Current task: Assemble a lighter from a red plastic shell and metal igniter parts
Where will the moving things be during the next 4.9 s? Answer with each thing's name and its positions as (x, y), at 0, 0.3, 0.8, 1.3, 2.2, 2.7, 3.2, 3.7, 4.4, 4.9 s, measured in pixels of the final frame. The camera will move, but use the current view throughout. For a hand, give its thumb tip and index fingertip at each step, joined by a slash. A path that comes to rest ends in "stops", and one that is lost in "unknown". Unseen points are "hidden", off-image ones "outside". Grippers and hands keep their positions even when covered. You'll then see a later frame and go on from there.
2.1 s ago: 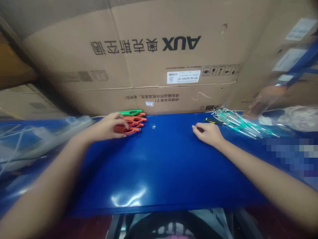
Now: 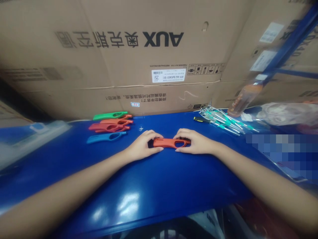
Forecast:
red plastic lighter shell half: (170, 145) (169, 144) (172, 157) (171, 150) (171, 150) (172, 150) (171, 149) (165, 149) stops
metal igniter with wires and green nozzle: hidden hidden hidden hidden hidden hidden (226, 114) (189, 123) (183, 139) (181, 139)
left hand: (163, 149)/(164, 139) (162, 149)/(162, 135) (161, 143)/(160, 136) (159, 149)/(167, 143) (164, 157)/(167, 148) (165, 158)/(171, 146) (165, 156)/(168, 148) (158, 154)/(163, 148) (162, 144)/(161, 143) (163, 147)/(161, 144)
right hand: (177, 152)/(173, 142) (176, 139)/(174, 138) (180, 146)/(182, 146) (180, 146)/(178, 146) (193, 122)/(191, 122) (223, 119)/(222, 117) (224, 112)/(223, 112) (189, 124)/(188, 126) (183, 140)/(183, 140) (182, 142)/(179, 142)

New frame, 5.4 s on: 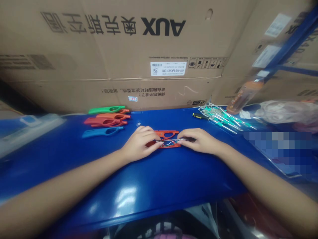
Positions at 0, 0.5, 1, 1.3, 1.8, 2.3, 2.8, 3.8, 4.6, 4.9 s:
left hand: (162, 144)/(160, 143) (161, 143)/(161, 141) (160, 142)/(161, 141) (158, 142)/(159, 142) (161, 138)/(161, 139) (167, 151)/(166, 141) (166, 141)/(167, 138) (164, 138)/(162, 136) stops

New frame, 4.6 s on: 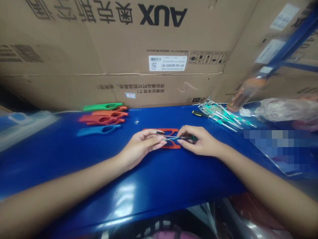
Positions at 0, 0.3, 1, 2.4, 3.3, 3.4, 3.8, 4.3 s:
metal igniter with wires and green nozzle: (179, 138) (180, 138) (178, 142) (174, 149) (171, 145) (171, 146) (175, 146) (180, 138)
left hand: (163, 137)/(162, 133) (165, 139)/(163, 134) (163, 150)/(170, 136) (168, 150)/(172, 150) (167, 141)/(170, 149) (166, 138)/(171, 151) (169, 146)/(174, 150) (161, 148)/(165, 145)
right hand: (179, 142)/(179, 139) (182, 142)/(182, 142) (180, 145)/(174, 142) (174, 153)/(172, 155) (173, 146)/(171, 146) (174, 147)/(171, 147) (173, 152)/(179, 149) (180, 140)/(189, 143)

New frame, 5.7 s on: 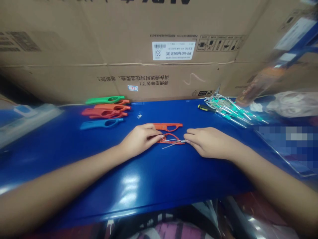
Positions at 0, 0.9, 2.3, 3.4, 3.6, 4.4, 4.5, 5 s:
metal igniter with wires and green nozzle: (183, 141) (184, 142) (181, 142) (176, 139) (176, 140) (175, 141) stops
right hand: (189, 141)/(192, 145) (185, 145)/(191, 141) (177, 141)/(176, 139) (166, 143)/(168, 142) (165, 144)/(166, 138) (168, 139)/(166, 138) (167, 138)/(167, 139) (168, 138)/(167, 140)

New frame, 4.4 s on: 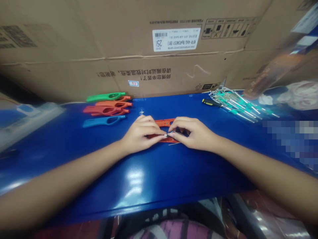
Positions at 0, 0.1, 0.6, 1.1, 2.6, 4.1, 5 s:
metal igniter with wires and green nozzle: (179, 137) (179, 138) (180, 140) (180, 139) (180, 138) (180, 137) (191, 132)
left hand: (166, 137)/(167, 135) (166, 138)/(167, 136) (165, 138)/(167, 136) (171, 138)/(171, 137) (169, 132)/(164, 138) (167, 141)/(173, 134) (162, 140)/(170, 134)
right hand: (171, 135)/(170, 134) (170, 135)/(170, 136) (172, 134)/(171, 137) (171, 135)/(171, 137) (173, 137)/(174, 137) (179, 133)/(181, 135) (198, 134)/(195, 133)

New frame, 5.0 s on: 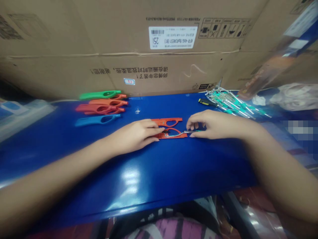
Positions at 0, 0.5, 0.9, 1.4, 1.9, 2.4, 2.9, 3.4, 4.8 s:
metal igniter with wires and green nozzle: (187, 132) (187, 135) (186, 135) (183, 136) (183, 136) (184, 135) (183, 138) (182, 138) (173, 135)
right hand: (194, 134)/(191, 133) (190, 139)/(191, 137) (187, 138)/(189, 138) (187, 135)/(191, 140) (189, 133)/(192, 139) (192, 134)/(194, 141) (185, 138)/(188, 139) (179, 141)/(176, 133) (172, 134)/(173, 136)

